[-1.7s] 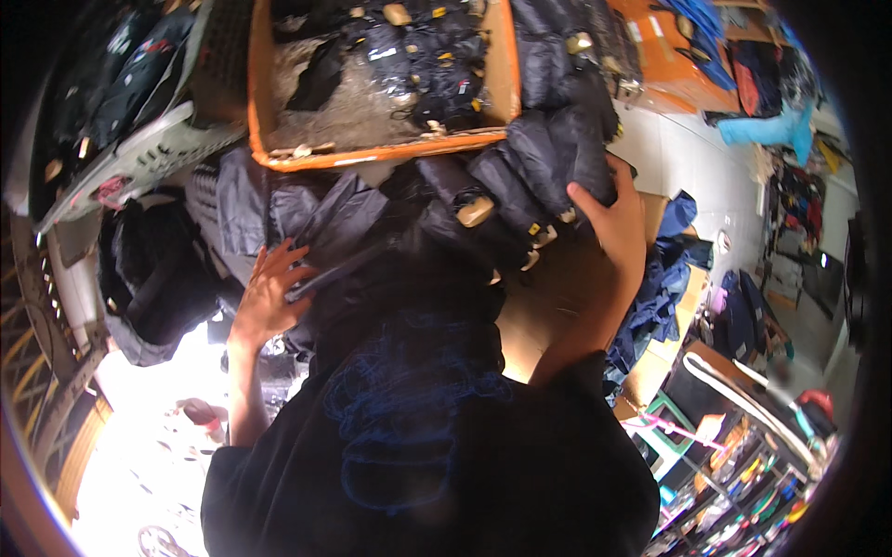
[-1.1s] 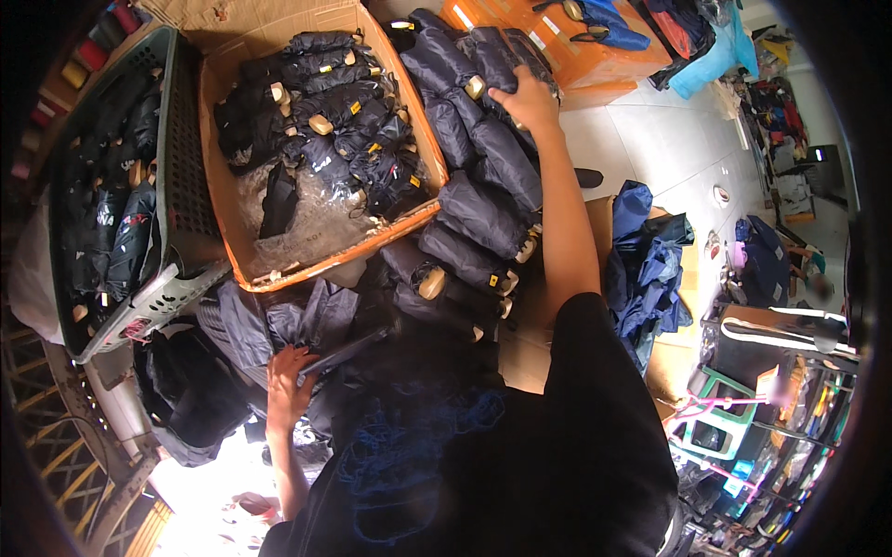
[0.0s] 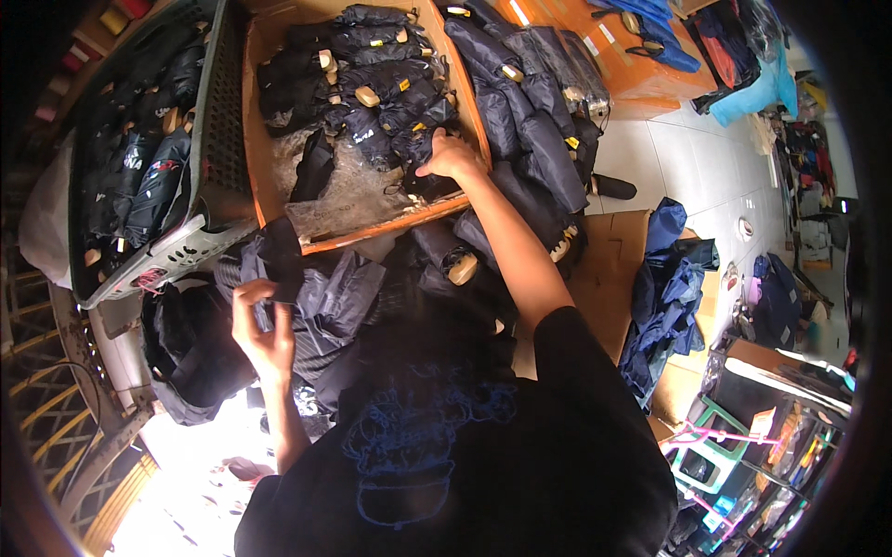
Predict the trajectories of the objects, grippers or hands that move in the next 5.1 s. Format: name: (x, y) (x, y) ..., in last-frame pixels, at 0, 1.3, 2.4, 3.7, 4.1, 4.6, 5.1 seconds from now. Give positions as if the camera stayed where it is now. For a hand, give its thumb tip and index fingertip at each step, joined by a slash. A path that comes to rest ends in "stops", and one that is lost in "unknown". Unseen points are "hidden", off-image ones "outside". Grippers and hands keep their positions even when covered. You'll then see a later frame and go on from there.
dark gray fabric umbrella sleeve: (277, 259) (359, 233) (344, 247) (331, 244) (342, 264) (337, 289) (338, 286)
black folded umbrella with yellow tag: (435, 173) (410, 292) (413, 298) (404, 312) (402, 335) (397, 341) (389, 333)
left hand: (282, 300)/(276, 291) (367, 250)/(369, 236) (376, 281)/(377, 264) (362, 312)/(367, 297) (349, 310)/(354, 296) (351, 323)/(351, 311) (332, 302)/(337, 303)
right hand: (419, 172)/(442, 133) (410, 317)/(403, 259) (410, 334)/(406, 260) (387, 327)/(403, 272) (376, 323)/(392, 285) (374, 326)/(385, 286) (370, 336)/(389, 287)

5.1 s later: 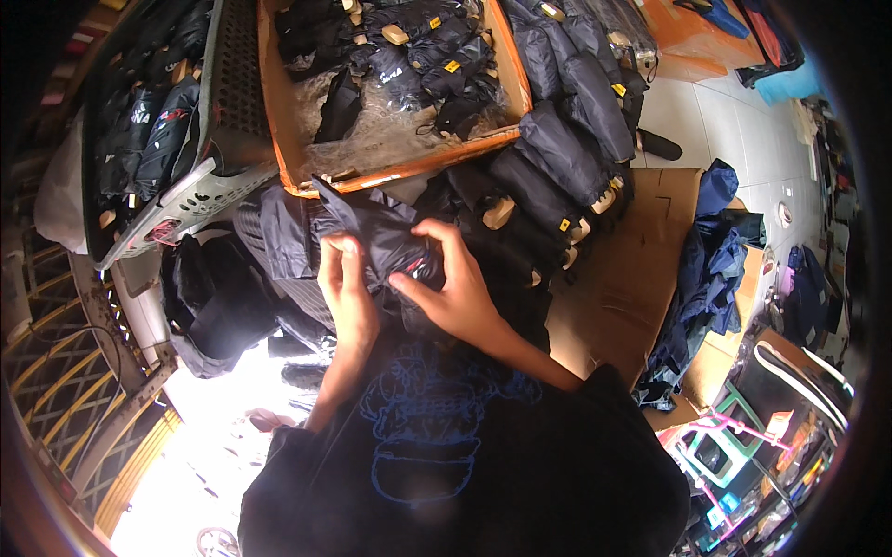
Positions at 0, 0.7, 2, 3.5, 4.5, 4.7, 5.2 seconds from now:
dark gray fabric umbrella sleeve: (362, 226) (369, 216) (368, 197) (377, 185) (380, 194) (380, 204) (381, 203)
black folded umbrella with yellow tag: (417, 278) (422, 290) (440, 265) (451, 259) (439, 288) stops
left hand: (355, 243)/(361, 245) (347, 233)/(378, 223) (379, 249)/(343, 217) (404, 234)/(396, 215) (405, 265)/(390, 249) (405, 265)/(394, 259) (398, 260)/(388, 244)
right hand: (396, 280)/(418, 227) (407, 291)/(413, 241) (436, 279)/(409, 216) (441, 255)/(434, 217) (426, 267)/(433, 205) (425, 264)/(431, 208) (427, 255)/(427, 220)

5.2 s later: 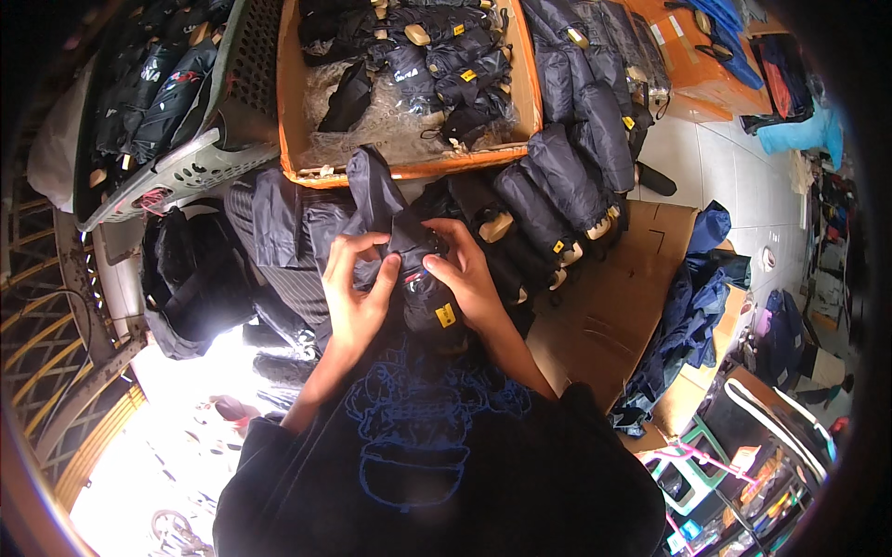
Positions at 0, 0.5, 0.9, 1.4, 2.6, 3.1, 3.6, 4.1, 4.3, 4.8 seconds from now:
dark gray fabric umbrella sleeve: (382, 202) (379, 195) (379, 200) (407, 195) (420, 209) (422, 202) (422, 208) (400, 207) (402, 208) (395, 213)
black folded umbrella with yellow tag: (431, 295) (427, 296) (424, 295) (424, 302) (447, 306) (444, 300) (440, 300) (432, 301) (438, 298) (435, 305)
left hand: (392, 262)/(385, 244) (394, 259)/(395, 239) (393, 261)/(394, 247) (395, 256)/(393, 253) (415, 283)/(411, 279) (442, 250)/(450, 238) (414, 247)/(437, 237) (425, 247)/(442, 237) (438, 262)/(444, 245) (431, 275)/(449, 254)
right hand: (421, 261)/(426, 225) (410, 262)/(412, 231) (404, 266)/(418, 232) (418, 254)/(419, 239) (436, 265)/(428, 249) (439, 264)/(436, 243) (436, 281)/(444, 249) (420, 295)/(423, 256) (422, 290)/(428, 254) (442, 291)/(429, 261)

